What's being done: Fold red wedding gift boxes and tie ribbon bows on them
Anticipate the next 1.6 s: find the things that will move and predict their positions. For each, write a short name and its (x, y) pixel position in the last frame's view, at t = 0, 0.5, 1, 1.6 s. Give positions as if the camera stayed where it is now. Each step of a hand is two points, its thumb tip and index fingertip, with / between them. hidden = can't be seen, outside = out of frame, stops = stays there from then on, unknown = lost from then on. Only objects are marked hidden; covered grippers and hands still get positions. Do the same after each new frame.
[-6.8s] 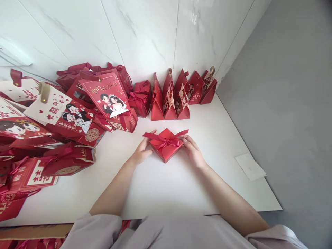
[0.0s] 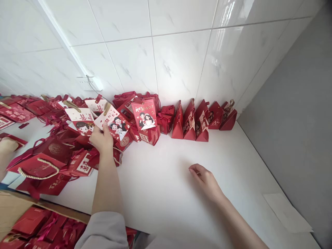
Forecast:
red and white cartoon couple gift box with gold strap: (114, 125) (180, 159) (185, 163) (185, 156)
left hand: (104, 124)/(102, 125) (169, 152)/(172, 150) unknown
right hand: (191, 170)/(191, 174) (201, 163)/(202, 154) (196, 165)/(195, 157) (199, 172)/(202, 161)

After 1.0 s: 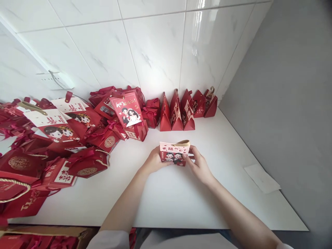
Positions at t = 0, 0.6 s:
red and white cartoon couple gift box with gold strap: (174, 154) (173, 147)
right hand: (184, 153)/(183, 147) (187, 159)/(189, 149)

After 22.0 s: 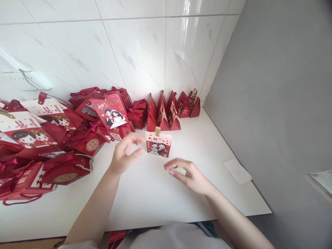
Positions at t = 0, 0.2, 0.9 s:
left hand: (142, 146)/(139, 136) (151, 148)/(144, 132) (146, 145)/(150, 143)
right hand: (171, 171)/(166, 170) (170, 145)/(173, 137) (165, 152)/(163, 141)

